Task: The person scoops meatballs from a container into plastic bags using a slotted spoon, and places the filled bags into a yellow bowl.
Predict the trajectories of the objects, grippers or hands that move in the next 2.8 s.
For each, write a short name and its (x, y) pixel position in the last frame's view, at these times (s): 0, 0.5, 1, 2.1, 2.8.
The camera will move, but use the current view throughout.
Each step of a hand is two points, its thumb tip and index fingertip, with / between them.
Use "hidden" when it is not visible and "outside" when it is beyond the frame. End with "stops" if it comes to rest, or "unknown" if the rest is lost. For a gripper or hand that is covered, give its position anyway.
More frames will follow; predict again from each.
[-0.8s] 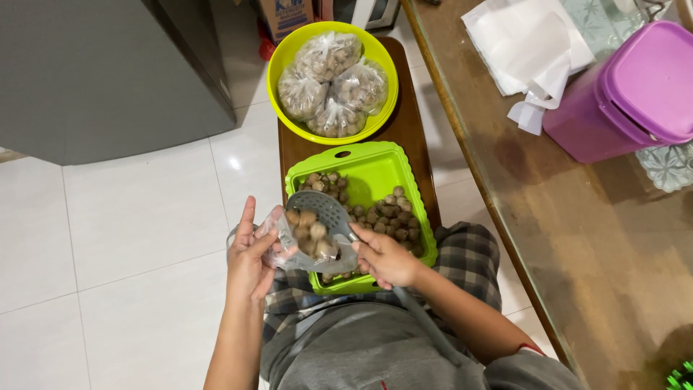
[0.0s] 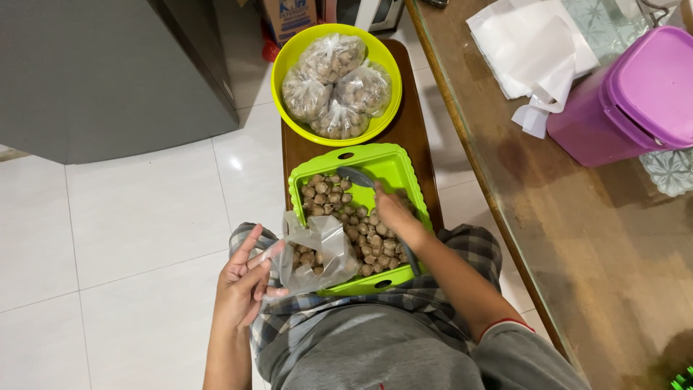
gray slotted spoon: (379, 197) (385, 215) (390, 221) (364, 229) (366, 201)
left hand: (267, 265)/(258, 229) (269, 261)/(259, 225) (268, 261)/(258, 225) (270, 244)/(253, 211) (267, 268)/(258, 230)
right hand: (379, 196)/(375, 187) (379, 211)/(376, 200) (379, 216)/(374, 216) (370, 234)/(367, 213) (365, 205)/(364, 186)

